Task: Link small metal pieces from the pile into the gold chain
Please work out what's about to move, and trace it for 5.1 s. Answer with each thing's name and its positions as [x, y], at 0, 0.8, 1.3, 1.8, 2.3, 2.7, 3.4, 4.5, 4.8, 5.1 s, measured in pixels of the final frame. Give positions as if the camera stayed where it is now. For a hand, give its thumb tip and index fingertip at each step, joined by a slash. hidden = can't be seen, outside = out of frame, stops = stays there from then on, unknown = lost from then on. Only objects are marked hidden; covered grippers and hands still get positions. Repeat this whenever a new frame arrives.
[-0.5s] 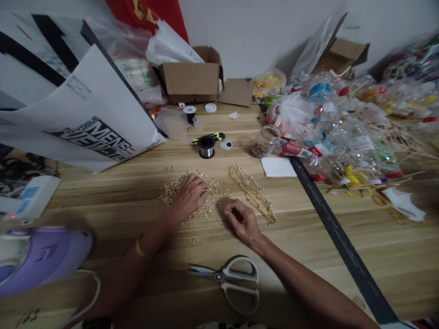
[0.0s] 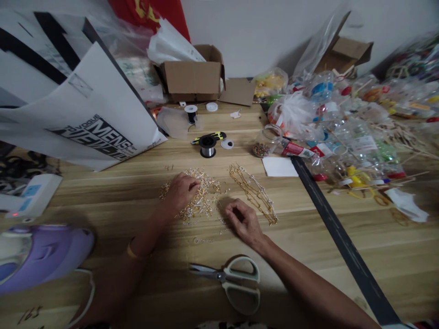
left hand: [199, 185]/[200, 189] [201, 188]/[201, 191] [207, 190]/[206, 194] [207, 187]/[206, 190] [205, 185]/[206, 189] [207, 190]/[208, 190] [207, 190]/[208, 192] [206, 195]/[209, 195] [212, 201]/[210, 202] [211, 199]/[211, 203]

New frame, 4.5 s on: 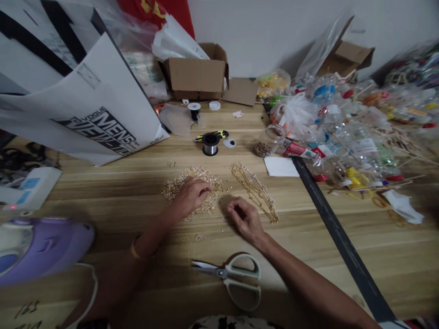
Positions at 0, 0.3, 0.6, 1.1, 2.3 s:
small gold metal piece: [210, 189] [209, 189] [208, 189] [206, 190] [214, 200]
left hand: [209, 192]/[212, 192] [215, 198]/[213, 200] [214, 196]/[213, 200] [206, 191]/[206, 193] [211, 203]/[211, 206]

